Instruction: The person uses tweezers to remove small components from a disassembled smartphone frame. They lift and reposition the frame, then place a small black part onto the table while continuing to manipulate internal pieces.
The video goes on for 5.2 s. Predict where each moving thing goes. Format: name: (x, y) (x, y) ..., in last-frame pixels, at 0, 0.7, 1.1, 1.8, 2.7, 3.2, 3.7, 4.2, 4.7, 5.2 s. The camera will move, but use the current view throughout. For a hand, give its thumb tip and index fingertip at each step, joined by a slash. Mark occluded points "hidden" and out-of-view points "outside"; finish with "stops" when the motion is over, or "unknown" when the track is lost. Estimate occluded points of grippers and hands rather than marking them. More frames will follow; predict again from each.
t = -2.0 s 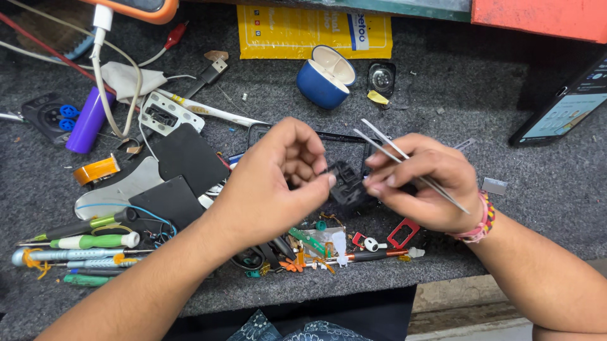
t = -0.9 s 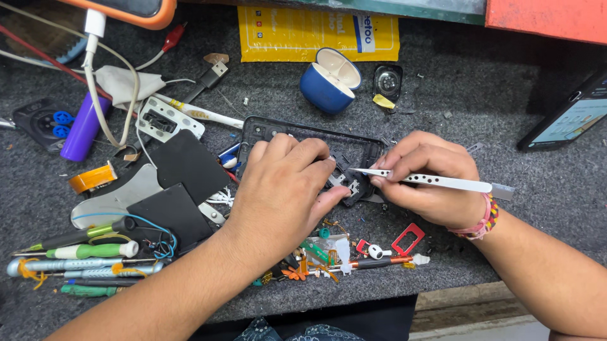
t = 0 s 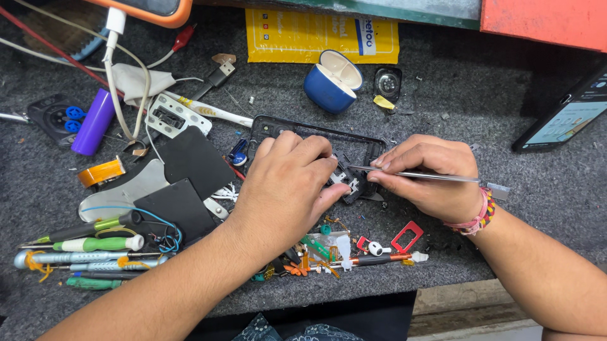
metal tweezers: (414, 174) (416, 176) (429, 175) (409, 180) (432, 176) (410, 179) (407, 175) (401, 184) (403, 181) (404, 188)
left hand: (344, 196)/(332, 167) (343, 196)/(332, 168) (343, 195)/(332, 170) (342, 195)/(332, 169) (332, 171)/(332, 162) (338, 187)/(334, 163) stops
right hand: (376, 178)/(389, 172) (374, 175)/(391, 168) (383, 171)/(402, 166) (371, 177)/(386, 171) (387, 171)/(407, 166) (372, 180)/(384, 174) (372, 176)/(387, 171) (363, 182)/(377, 175) (367, 179)/(385, 176) (365, 182)/(382, 178)

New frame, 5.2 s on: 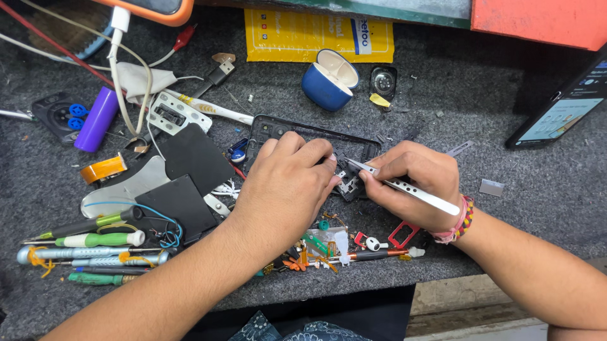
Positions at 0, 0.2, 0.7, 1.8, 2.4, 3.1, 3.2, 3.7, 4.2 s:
metal tweezers: (402, 186) (405, 184) (405, 183) (403, 183) (402, 184) (403, 179) (402, 179) (405, 173) (407, 172)

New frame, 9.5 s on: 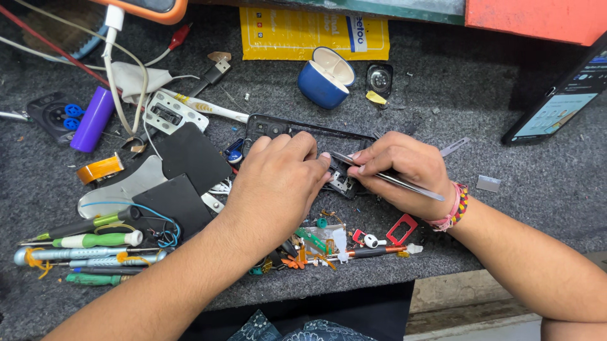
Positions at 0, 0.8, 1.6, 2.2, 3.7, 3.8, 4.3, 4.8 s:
metal tweezers: (388, 177) (396, 174) (396, 175) (391, 174) (401, 168) (400, 168) (402, 171) (417, 165)
left hand: (328, 181)/(325, 166) (329, 181)/(324, 167) (330, 181)/(326, 167) (330, 181)/(327, 166) (332, 183)/(331, 164) (332, 182)/(331, 163) (329, 174)/(333, 156) (332, 197)/(346, 143)
right hand: (354, 178)/(364, 172) (361, 169)/(386, 171) (361, 170)/(386, 172) (359, 169)/(383, 171) (365, 164)/(389, 169) (363, 164)/(386, 167) (365, 169)/(387, 169) (374, 161)/(396, 162)

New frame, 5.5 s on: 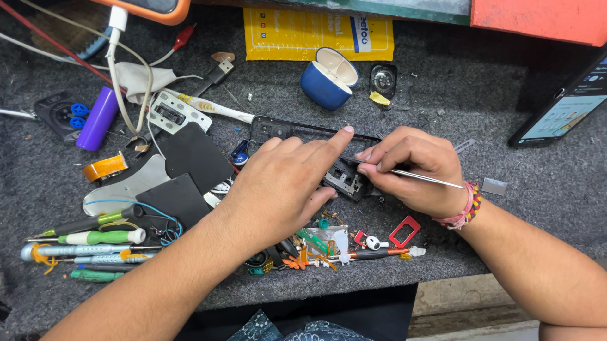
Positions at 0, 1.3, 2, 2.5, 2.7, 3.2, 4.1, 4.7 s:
metal tweezers: (402, 173) (398, 176) (395, 181) (397, 178) (407, 174) (386, 172) (373, 177) (432, 160)
black plastic phone cover piece with metal plate: (341, 177) (341, 177) (341, 177) (339, 175) (339, 173) (335, 176) (331, 183) (341, 184)
left hand: (333, 197)/(346, 130) (334, 197)/(344, 128) (333, 197)/(344, 128) (337, 194)/(345, 125) (334, 189)/(344, 125) (332, 195)/(344, 124) (332, 202)/(333, 108) (336, 182)/(341, 140)
right hand: (363, 169)/(384, 171) (362, 174)/(382, 175) (360, 180)/(376, 180) (362, 173)/(382, 174) (368, 164)/(380, 158) (357, 177)/(350, 162) (347, 173)/(345, 159) (408, 125)/(407, 146)

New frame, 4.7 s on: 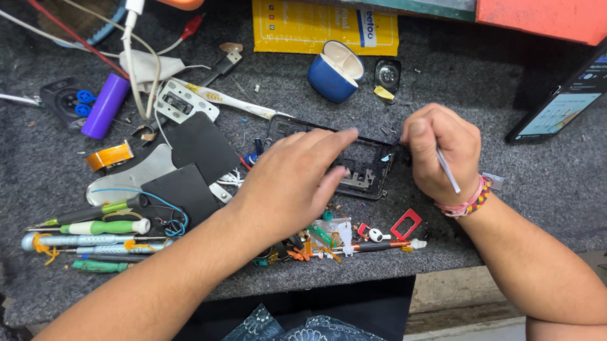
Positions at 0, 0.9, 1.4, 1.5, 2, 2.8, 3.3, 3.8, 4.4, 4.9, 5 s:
metal tweezers: (438, 154) (444, 149) (425, 136) (435, 134) (439, 134) (444, 135) (421, 166) (388, 199) (382, 197) stops
black plastic phone cover piece with metal plate: (350, 176) (352, 176) (352, 171) (355, 175) (351, 151) (331, 173) (328, 175) stops
small black and silver flat part: (404, 152) (411, 140) stops
left hand: (344, 174)/(351, 132) (338, 181)/(358, 151) (338, 182)/(357, 153) (339, 185)/(354, 165) (341, 164)/(347, 148) (316, 173)/(336, 168) (306, 189)/(334, 148) (310, 206)/(329, 152) stops
right hand: (416, 120)/(413, 141) (422, 127)/(419, 140) (431, 116)/(431, 116) (455, 121)/(435, 118) (461, 122)/(430, 135) (417, 135)/(437, 136) (393, 166)/(414, 166) (363, 206)/(378, 201) (361, 205)/(375, 198) (358, 204)/(371, 200) (358, 201)/(372, 197)

